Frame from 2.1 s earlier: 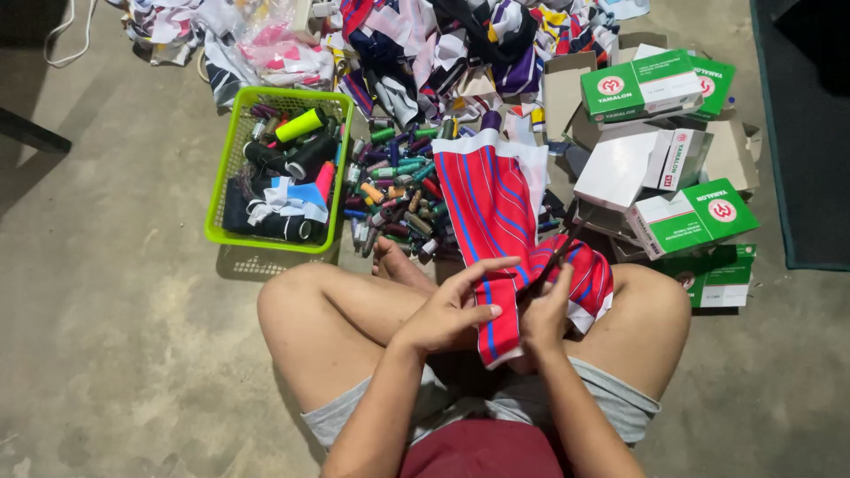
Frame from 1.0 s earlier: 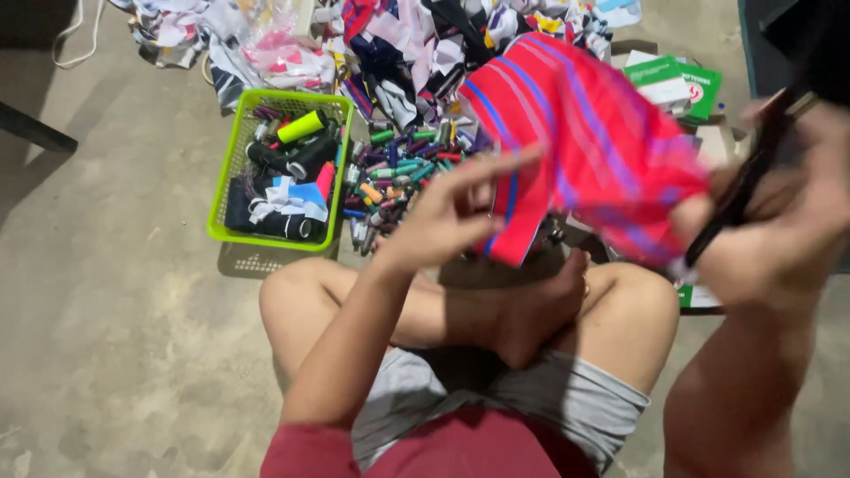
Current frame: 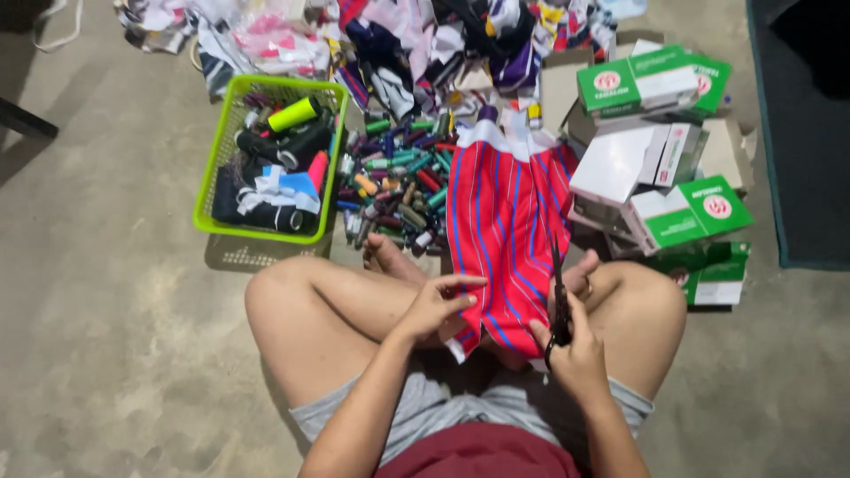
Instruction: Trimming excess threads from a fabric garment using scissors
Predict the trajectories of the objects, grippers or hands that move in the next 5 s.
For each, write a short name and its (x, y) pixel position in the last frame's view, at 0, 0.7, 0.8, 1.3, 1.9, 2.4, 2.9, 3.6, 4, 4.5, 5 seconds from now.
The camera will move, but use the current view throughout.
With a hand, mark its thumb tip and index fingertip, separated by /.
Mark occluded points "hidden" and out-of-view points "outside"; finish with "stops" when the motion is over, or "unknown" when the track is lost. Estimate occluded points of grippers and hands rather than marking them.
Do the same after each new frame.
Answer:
red striped fabric: (507, 239) (510, 210) (508, 208) (510, 203) (527, 181) (537, 138) (510, 205) (537, 187) (511, 224) (526, 224) (537, 215)
black scissors: (559, 305) (554, 343) (540, 348) (507, 345) (523, 305) (560, 263) (557, 190) (668, 177) (608, 271) (651, 276) (530, 322)
left hand: (477, 300)/(484, 282) (486, 263)/(494, 233) (484, 261)/(493, 231) (482, 256)/(494, 224) (500, 223)/(508, 185) (532, 154)/(532, 96) (524, 203)/(521, 153) (474, 203)/(481, 171) (469, 246)/(473, 218) (504, 249)/(504, 201) (504, 218)/(504, 164)
right hand: (534, 327)/(562, 287) (540, 373)/(547, 318) (529, 371)/(527, 320) (490, 368)/(487, 324) (524, 308)/(524, 280) (533, 283)/(563, 246) (542, 218)/(571, 168) (667, 240)/(678, 149) (616, 313)/(619, 246) (630, 313)/(637, 275) (547, 366)/(510, 308)

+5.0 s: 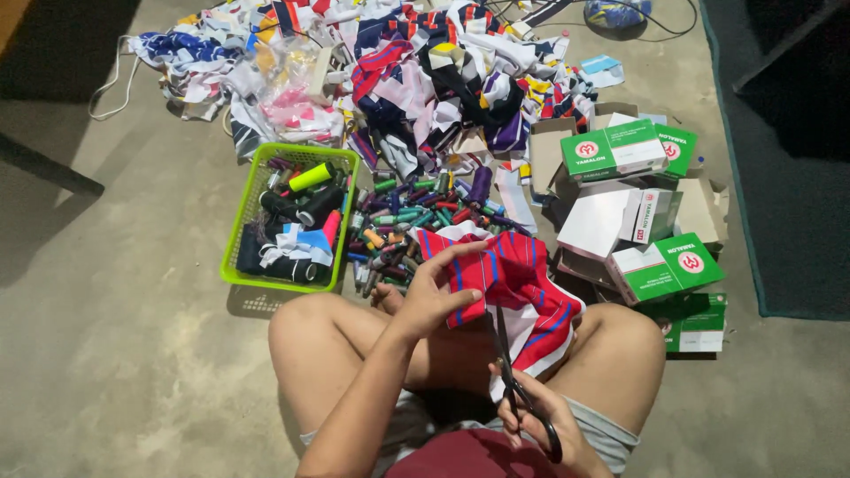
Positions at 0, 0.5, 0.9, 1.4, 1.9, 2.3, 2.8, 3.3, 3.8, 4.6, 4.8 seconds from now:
left hand: (484, 293)/(485, 246) (492, 306)/(489, 255) (494, 313)/(492, 254) (496, 317)/(497, 256) (499, 318)/(500, 258) (498, 319)/(502, 260) (499, 321)/(501, 261) (494, 320)/(502, 266) (478, 297)/(486, 273) (462, 295)/(466, 255) (467, 283)/(472, 251)
right hand: (523, 419)/(495, 364) (500, 413)/(496, 351) (498, 413)/(502, 350) (501, 414)/(500, 351) (497, 415)/(505, 357) (496, 414)/(508, 357) (494, 414)/(506, 357) (497, 414)/(507, 359) (498, 420)/(494, 366) (492, 402)/(490, 363) (493, 402)/(489, 363)

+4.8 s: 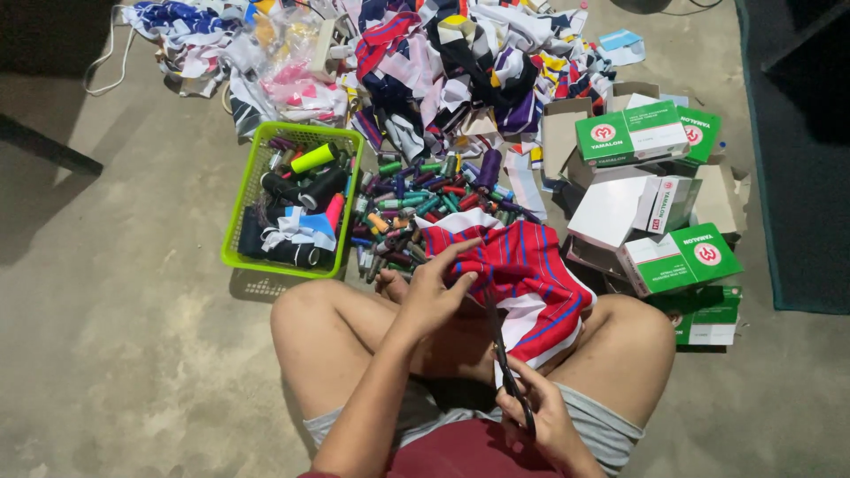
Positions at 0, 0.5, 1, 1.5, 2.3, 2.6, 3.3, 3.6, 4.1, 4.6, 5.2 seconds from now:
left hand: (475, 274)/(480, 241) (485, 281)/(474, 223) (492, 296)/(484, 235) (498, 305)/(495, 245) (502, 311)/(503, 253) (501, 311)/(503, 254) (499, 314)/(502, 260) (504, 322)/(500, 258) stops
right hand: (499, 395)/(495, 355) (502, 403)/(497, 349) (495, 401)/(498, 341) (501, 410)/(507, 345) (498, 413)/(509, 346) (496, 412)/(510, 347) (498, 415)/(507, 346) (504, 420)/(510, 348) (499, 418)/(511, 351) (495, 416)/(509, 348) (494, 413)/(507, 349)

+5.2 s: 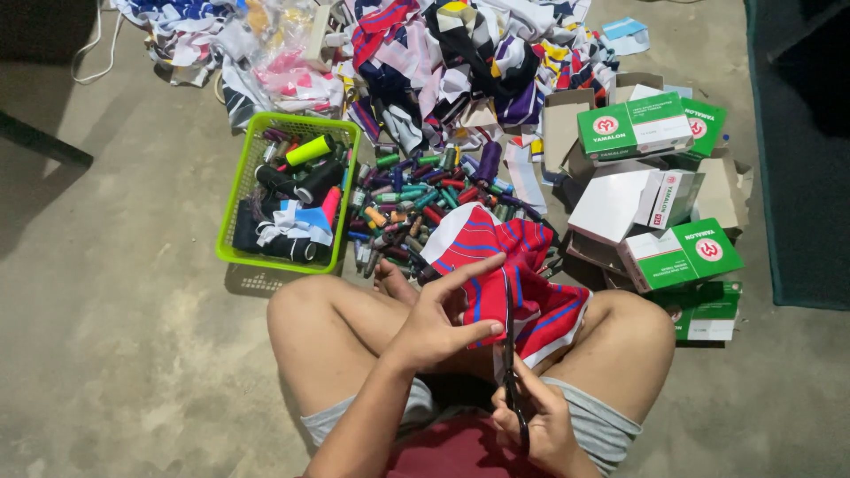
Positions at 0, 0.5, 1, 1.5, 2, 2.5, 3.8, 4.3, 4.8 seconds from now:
red striped fabric: (513, 276) (514, 280) (513, 271) (505, 272) (534, 251) (488, 269) (487, 254) stops
black scissors: (510, 372) (511, 370) (524, 358) (526, 290) (683, 244) (547, 321) (508, 360) stops
left hand: (503, 326)/(500, 258) (506, 329)/(505, 259) (471, 263)/(478, 241) (481, 318)/(491, 283) (483, 244)/(498, 214) (467, 326)/(472, 298) (481, 298)/(483, 246) (491, 308)/(493, 250) (493, 313)/(495, 255)
right hand: (494, 411)/(507, 346) (494, 407)/(509, 346) (500, 386)/(531, 342) (512, 313)/(534, 277) (626, 270)/(692, 230) (532, 349)/(554, 313) (503, 396)/(495, 342) (495, 395)/(501, 337) (490, 394)/(498, 338)

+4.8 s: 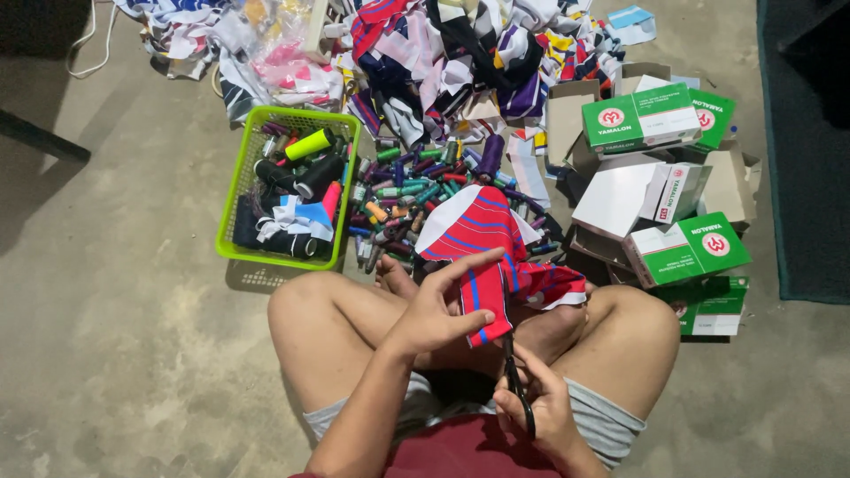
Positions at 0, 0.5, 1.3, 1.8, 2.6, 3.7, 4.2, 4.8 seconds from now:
black scissors: (511, 361) (511, 362) (514, 366) (514, 367) (550, 335) (548, 330) (529, 350) (511, 356)
left hand: (497, 314)/(500, 253) (497, 316)/(503, 256) (496, 320)/(507, 259) (493, 326)/(503, 258) (484, 317)/(488, 257) (485, 292)/(493, 276) (476, 265)/(489, 245) (488, 284)/(493, 244)
right hand: (494, 395)/(502, 337) (491, 392)/(499, 342) (497, 398)/(507, 342) (497, 401)/(508, 344) (516, 354)/(555, 321) (526, 338)/(554, 300) (518, 385)/(519, 336) (500, 385)/(494, 340)

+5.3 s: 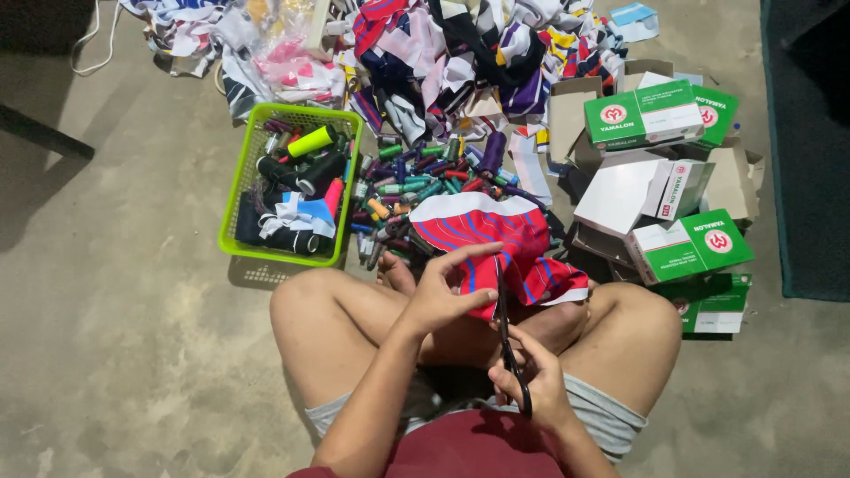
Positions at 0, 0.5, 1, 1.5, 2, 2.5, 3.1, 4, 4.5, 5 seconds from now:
red striped fabric: (499, 250) (501, 254) (505, 260) (508, 263) (513, 264) (516, 267) (516, 261) (514, 261) (510, 268) (509, 267)
left hand: (497, 294)/(500, 248) (495, 298)/(493, 238) (497, 303)/(494, 235) (500, 303)/(496, 235) (501, 305)/(500, 236) (501, 310)/(502, 239) (483, 263)/(497, 259) (489, 279)/(492, 252) (497, 296)/(496, 239) (494, 298)/(495, 243)
right hand: (488, 371)/(494, 324) (485, 375)/(492, 327) (486, 378)/(490, 327) (483, 376)/(491, 328) (482, 374)/(491, 329) (483, 375)/(495, 330) (482, 377)/(489, 333) (485, 389)/(489, 337) stops

